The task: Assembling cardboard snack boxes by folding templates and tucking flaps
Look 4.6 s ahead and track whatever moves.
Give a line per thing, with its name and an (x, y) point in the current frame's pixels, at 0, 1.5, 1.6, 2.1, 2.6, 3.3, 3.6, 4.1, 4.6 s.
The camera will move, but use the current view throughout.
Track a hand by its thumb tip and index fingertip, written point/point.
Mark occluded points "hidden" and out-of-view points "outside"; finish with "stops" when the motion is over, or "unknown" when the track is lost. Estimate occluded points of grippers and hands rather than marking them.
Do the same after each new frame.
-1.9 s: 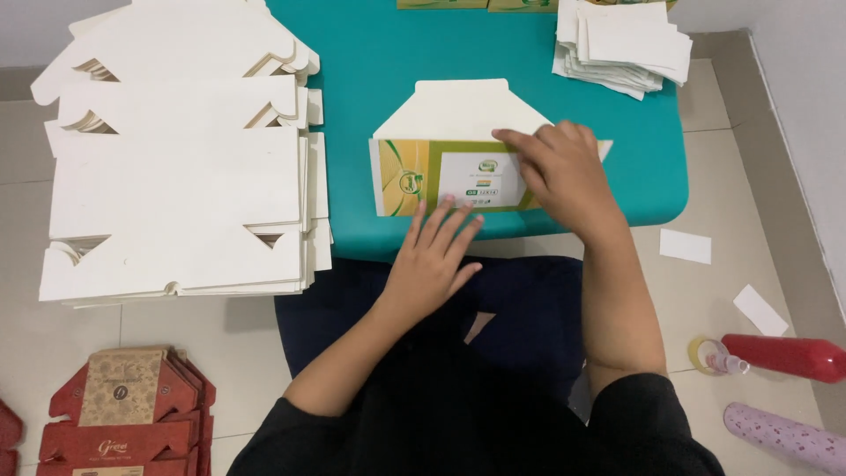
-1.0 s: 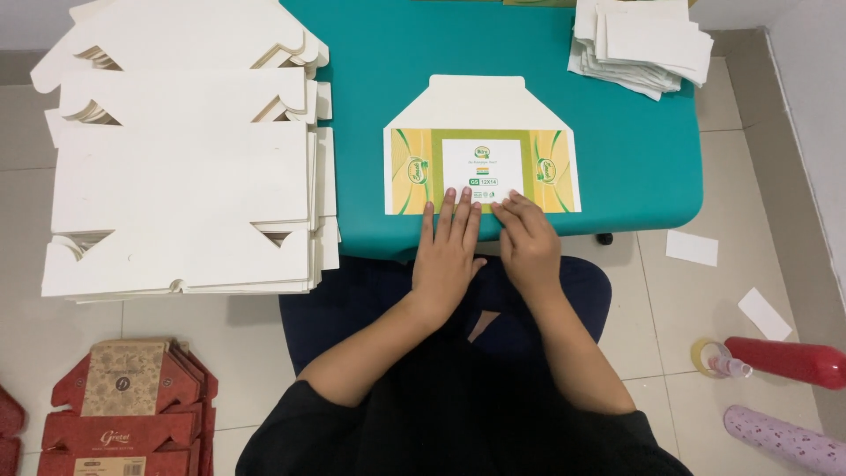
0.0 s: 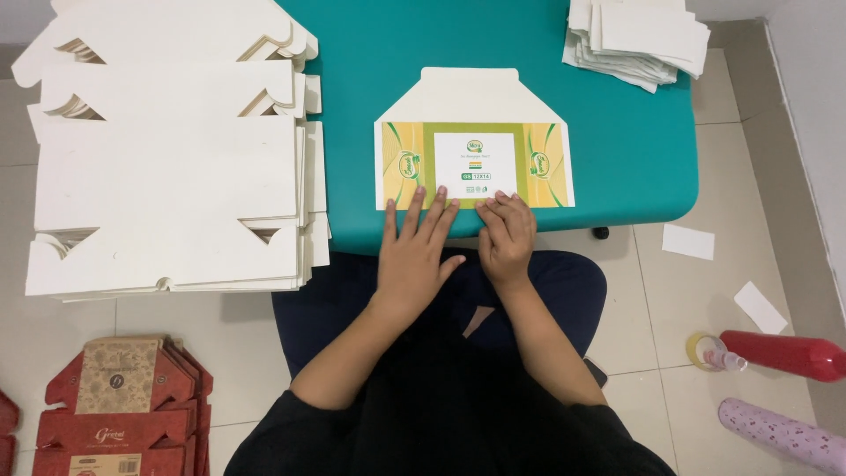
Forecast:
yellow-green and white cardboard snack box template: (473, 143) (511, 166) (519, 156) (493, 130) stops
left hand: (462, 258)/(456, 201) (438, 225)/(404, 175) (438, 208)/(404, 162) (461, 178)/(414, 134) (477, 262)/(474, 208) (478, 261)/(470, 208) (479, 263)/(474, 208) (443, 265)/(431, 212) (447, 265)/(434, 211)
right hand: (489, 214)/(476, 203) (558, 217)/(612, 186) (566, 207)/(617, 179) (488, 221)/(498, 191) (482, 211)/(479, 204) (550, 206)/(542, 207) (480, 210)/(479, 202) (480, 215)/(476, 203) (547, 211)/(543, 206)

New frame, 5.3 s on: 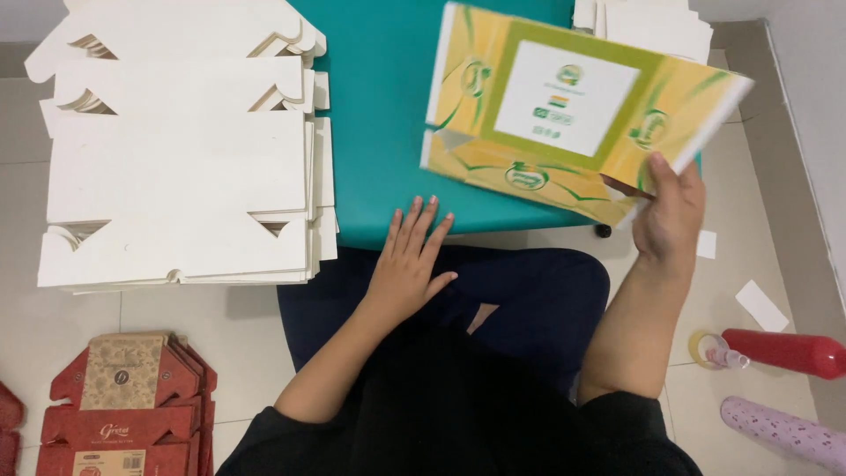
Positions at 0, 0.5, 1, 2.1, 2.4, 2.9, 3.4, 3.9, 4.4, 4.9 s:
yellow-green and white cardboard snack box template: (562, 116) (517, 158) (509, 147) (506, 155) (506, 158) (507, 155) (507, 149) stops
left hand: (448, 271)/(448, 213) (415, 239)/(423, 202) (404, 205)/(396, 177) (414, 241)/(414, 203) (419, 246)/(415, 206) (421, 232)/(406, 204) (421, 238)/(422, 205) (418, 224)/(428, 200) (417, 234)/(426, 203) (435, 221)/(419, 199)
right hand: (619, 162)/(616, 149) (489, 226)/(478, 198) (431, 257)/(422, 214) (425, 236)/(422, 203) (430, 242)/(423, 209) (430, 243)/(423, 204) (488, 196)/(509, 159) (439, 216)/(435, 195) (487, 225)/(489, 204) (472, 233)/(487, 202)

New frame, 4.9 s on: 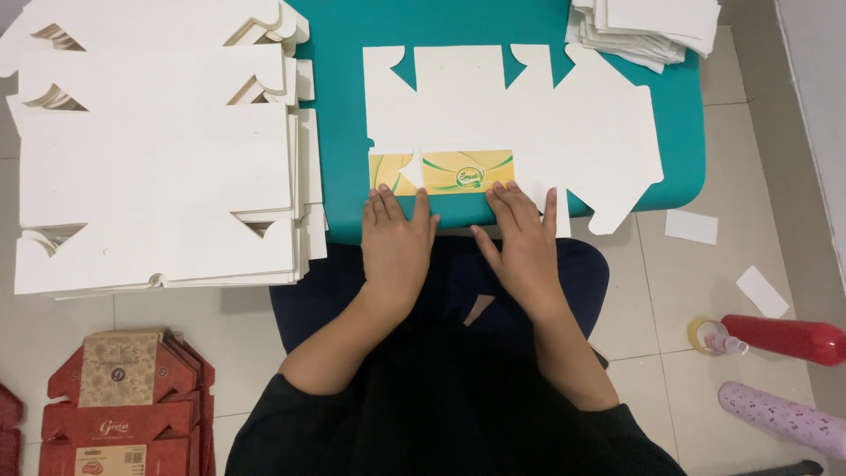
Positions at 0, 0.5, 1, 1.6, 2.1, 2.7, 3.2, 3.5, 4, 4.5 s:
left hand: (432, 214)/(416, 191) (467, 263)/(441, 208) (507, 242)/(517, 182) (508, 238)/(528, 185) (514, 237)/(514, 191) (518, 236)/(535, 181) stops
right hand: (471, 228)/(487, 195) (474, 234)/(489, 194) (560, 230)/(560, 204) (551, 173)/(560, 168) (536, 207)/(534, 184) (543, 203)/(551, 185) (595, 180)/(638, 171) (596, 169)/(626, 181) (578, 189)/(579, 178) (638, 181)/(621, 173)

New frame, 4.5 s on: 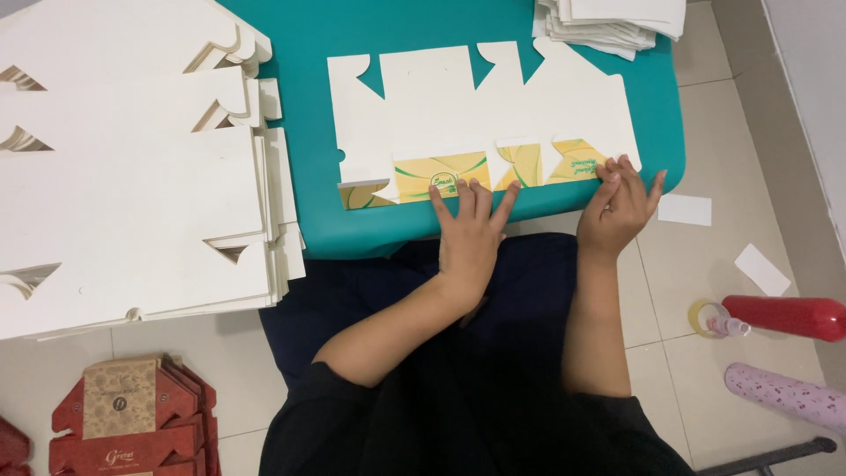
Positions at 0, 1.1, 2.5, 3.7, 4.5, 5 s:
yellow-green and white cardboard snack box template: (480, 127) (482, 125) (483, 125) (441, 140) stops
left hand: (500, 236)/(515, 182) (499, 231)/(514, 183) (501, 237)/(514, 185) (550, 229)/(559, 195) (540, 223)/(547, 191) (556, 199)/(555, 193)
right hand: (612, 174)/(595, 166) (541, 195)/(544, 178) (600, 186)/(597, 170) (569, 203)/(582, 177) (563, 123)/(575, 102) (673, 172)/(642, 144)

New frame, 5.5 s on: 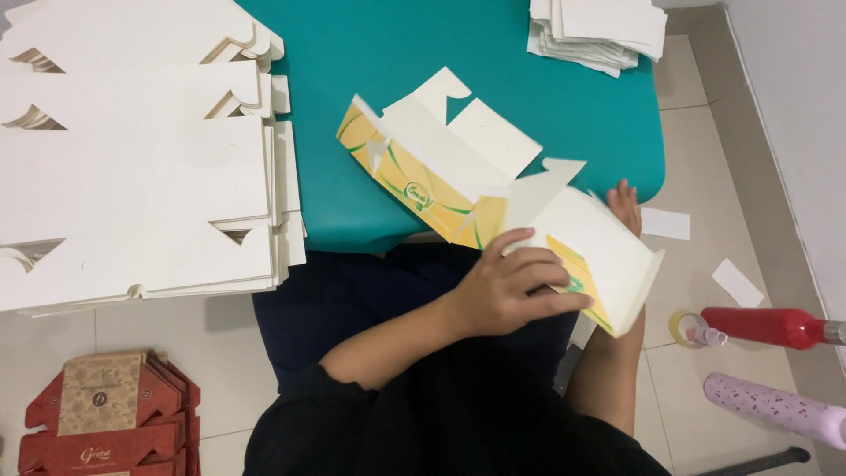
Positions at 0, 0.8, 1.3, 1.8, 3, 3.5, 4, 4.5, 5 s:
yellow-green and white cardboard snack box template: (496, 201) (482, 162) (469, 150) (476, 147) stops
left hand: (566, 292)/(585, 297) (331, 199)/(285, 167) (371, 210)/(351, 180) (378, 213)/(363, 180) (392, 216)/(369, 185) (412, 210)/(405, 178) (441, 219)/(427, 172) (449, 220)/(447, 178) (451, 219)/(449, 178)
right hand: (587, 232)/(608, 190) (409, 234)/(400, 221) (390, 186)/(382, 158) (394, 179)/(394, 166) (407, 245)/(406, 197) (435, 240)/(412, 198) (461, 183)/(471, 156) (455, 199)/(453, 176) (452, 207)/(453, 181)

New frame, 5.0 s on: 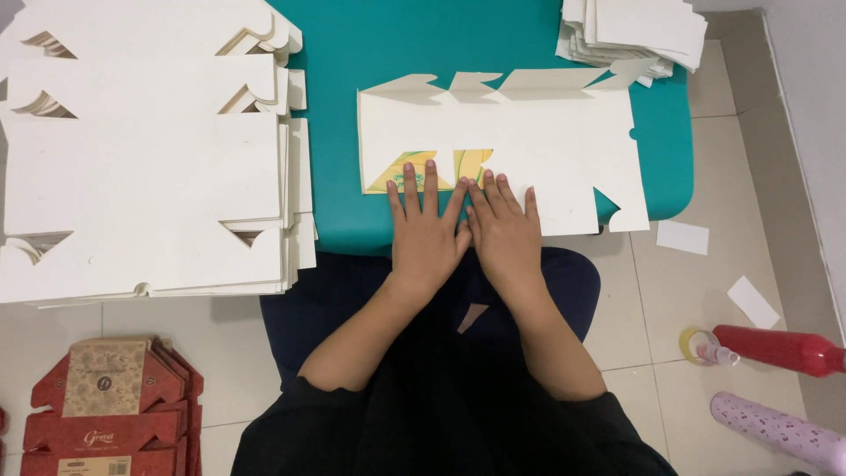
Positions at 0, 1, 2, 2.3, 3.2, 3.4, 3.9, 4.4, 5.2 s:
left hand: (466, 221)/(466, 180) (485, 232)/(491, 173) (502, 240)/(506, 180) stops
right hand: (468, 210)/(470, 183) (478, 223)/(486, 180) (550, 174)/(583, 162) (523, 201)/(541, 182) (549, 201)/(567, 187) (548, 200)/(568, 184) (545, 236)/(551, 197) (639, 226)/(638, 197) (599, 167)/(639, 157)

